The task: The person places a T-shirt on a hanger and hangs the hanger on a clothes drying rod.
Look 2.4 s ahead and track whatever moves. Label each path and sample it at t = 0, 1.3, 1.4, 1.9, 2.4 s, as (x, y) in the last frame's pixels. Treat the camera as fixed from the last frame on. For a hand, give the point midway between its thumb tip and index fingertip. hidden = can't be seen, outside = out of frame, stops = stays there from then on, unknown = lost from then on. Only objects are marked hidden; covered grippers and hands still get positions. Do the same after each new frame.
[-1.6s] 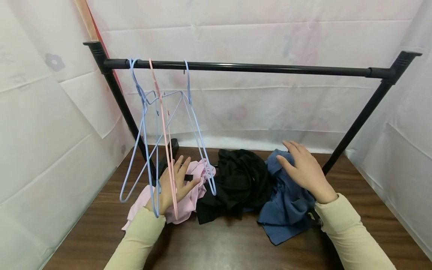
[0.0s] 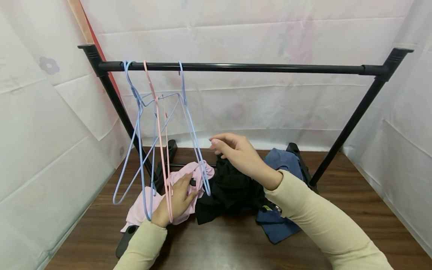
light blue wire hanger: (191, 131) (187, 129) (185, 129) (182, 127) (183, 126)
right hand: (205, 141) (177, 146) (176, 146) (162, 149) (161, 155)

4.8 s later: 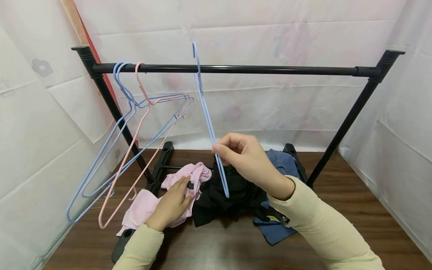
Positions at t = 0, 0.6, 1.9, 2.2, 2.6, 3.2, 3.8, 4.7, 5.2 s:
light blue wire hanger: (208, 120) (218, 128) (238, 146) (246, 149) (258, 149) (273, 154) (286, 155) (291, 154) (297, 155)
left hand: (185, 186) (185, 187) (186, 187) (186, 187) (185, 186) (186, 187) (187, 187) (222, 174) (253, 176)
right hand: (208, 151) (230, 165) (259, 178) (266, 178) (277, 177) (294, 177) (306, 179) (313, 180) (318, 182)

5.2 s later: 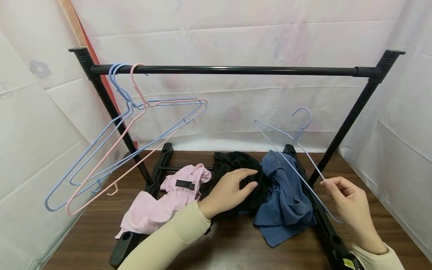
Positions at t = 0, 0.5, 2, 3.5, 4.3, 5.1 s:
left hand: (252, 178) (268, 172) (274, 174) (267, 171) (263, 158) (254, 143)

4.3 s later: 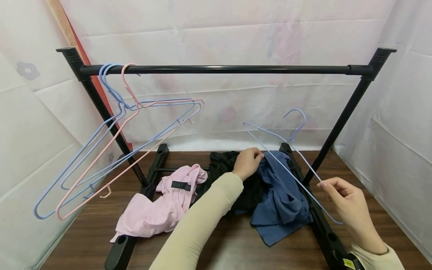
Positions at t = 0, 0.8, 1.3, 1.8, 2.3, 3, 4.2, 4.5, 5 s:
light blue wire hanger: (291, 158) (293, 157) (296, 156) (300, 158) (301, 165) (301, 172) (297, 168) (294, 167) (291, 164)
blue T-shirt: (281, 197) (279, 194) (278, 191) (278, 194) (277, 194) (276, 192) stops
left hand: (259, 157) (250, 142) (248, 136) (246, 145) (241, 142) (237, 139) (232, 129) (232, 129) (237, 130)
right hand: (316, 186) (318, 185) (323, 185) (329, 188) (337, 198) (339, 207) (334, 202) (328, 199) (324, 196)

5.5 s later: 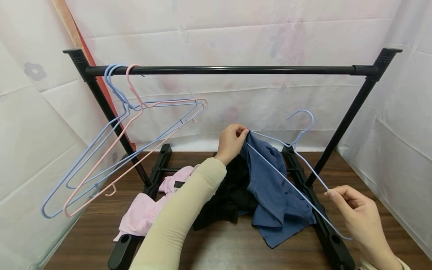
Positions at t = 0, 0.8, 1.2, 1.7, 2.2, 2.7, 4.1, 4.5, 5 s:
light blue wire hanger: (292, 163) (284, 159) (281, 157) (277, 155) (273, 153) (269, 152) (267, 152) (265, 152) (263, 153)
blue T-shirt: (276, 191) (276, 190) (276, 188) (274, 188) (271, 184) stops
left hand: (243, 131) (249, 131) (252, 131) (254, 133) (263, 138) (263, 138) (252, 129) (252, 133) (251, 135)
right hand: (323, 194) (316, 189) (312, 188) (307, 185) (301, 181) (297, 179) (298, 178) (297, 177) (296, 175)

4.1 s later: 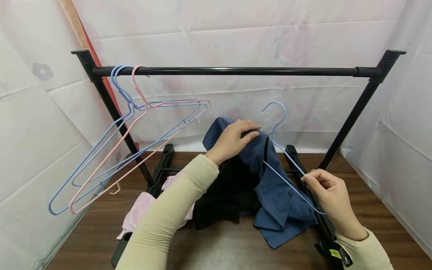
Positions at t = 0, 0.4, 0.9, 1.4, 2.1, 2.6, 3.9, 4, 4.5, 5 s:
left hand: (255, 130) (255, 134) (253, 136) (253, 137) (250, 138) (249, 137) stops
right hand: (300, 179) (300, 178) (298, 176) (303, 173) (310, 164) (300, 163) (252, 186) (251, 187) (250, 188) (263, 190)

